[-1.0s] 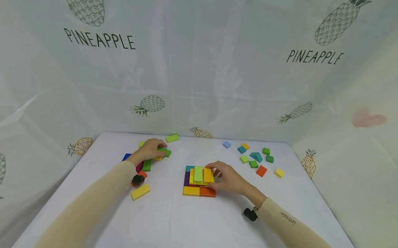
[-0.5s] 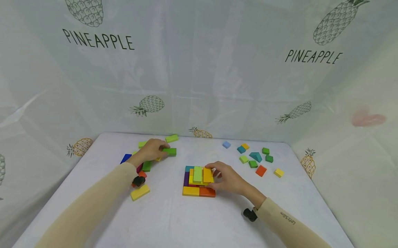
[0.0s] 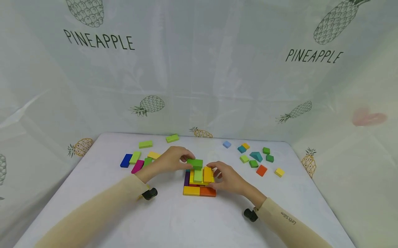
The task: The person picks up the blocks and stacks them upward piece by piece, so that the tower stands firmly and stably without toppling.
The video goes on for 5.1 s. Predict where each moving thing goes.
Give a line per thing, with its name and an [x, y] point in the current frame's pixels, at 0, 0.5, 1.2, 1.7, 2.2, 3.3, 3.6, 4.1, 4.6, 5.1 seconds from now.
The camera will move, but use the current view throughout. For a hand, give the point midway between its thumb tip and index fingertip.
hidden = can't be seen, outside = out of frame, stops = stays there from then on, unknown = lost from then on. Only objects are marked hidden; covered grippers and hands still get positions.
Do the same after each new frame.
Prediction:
green rectangular block: [195, 164] [203, 168] stops
left hand: [193, 166] [202, 170] [202, 172] [201, 175] [202, 175] [201, 175] [201, 175] [200, 170] [200, 171] [177, 156]

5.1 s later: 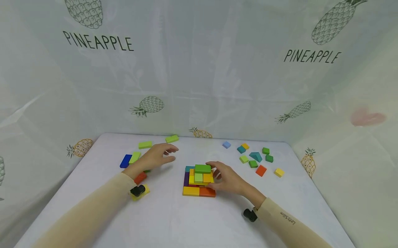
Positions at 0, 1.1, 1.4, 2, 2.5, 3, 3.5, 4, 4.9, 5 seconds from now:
pale yellow rectangular block: hidden [166, 155] [182, 160] [201, 176] stops
left hand: [176, 156] [166, 158] [182, 163] [202, 179] [203, 176] [203, 176] [201, 176] stops

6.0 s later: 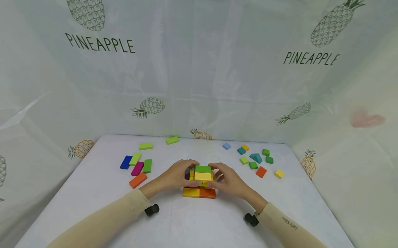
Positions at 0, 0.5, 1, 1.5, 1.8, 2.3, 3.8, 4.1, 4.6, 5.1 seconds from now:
green rectangular block: [147, 166] [148, 165] [148, 164] [152, 164] [152, 165] [161, 160] [203, 167] stops
left hand: [200, 176] [172, 163] [151, 167] [152, 168] [152, 168] [160, 163] [204, 170] [204, 170] [201, 165] [153, 159]

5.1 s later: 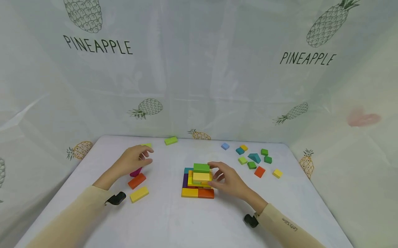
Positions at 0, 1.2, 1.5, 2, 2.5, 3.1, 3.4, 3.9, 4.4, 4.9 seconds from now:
magenta rectangular block: [136, 172] [148, 162] [180, 171] [202, 175] stops
left hand: [152, 159] [145, 166] [178, 174] [200, 179] [200, 175] [201, 175] [201, 175] [197, 172] [160, 167] [137, 183]

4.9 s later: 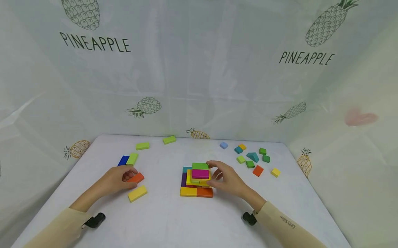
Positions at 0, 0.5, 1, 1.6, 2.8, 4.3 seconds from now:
orange rectangular block: [136, 179] [141, 173] [187, 165] [200, 165] stops
left hand: [135, 183] [141, 176] [187, 168] [201, 167] stops

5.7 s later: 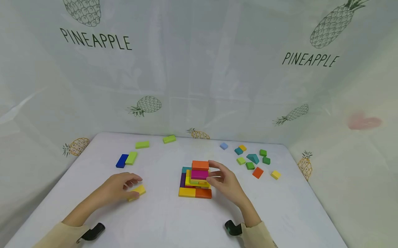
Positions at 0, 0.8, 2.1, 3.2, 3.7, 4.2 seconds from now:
yellow rectangular block: [137, 192] [165, 171] [200, 172] stops
left hand: [139, 192] [165, 177] [201, 172] [200, 172] [172, 155] [133, 155]

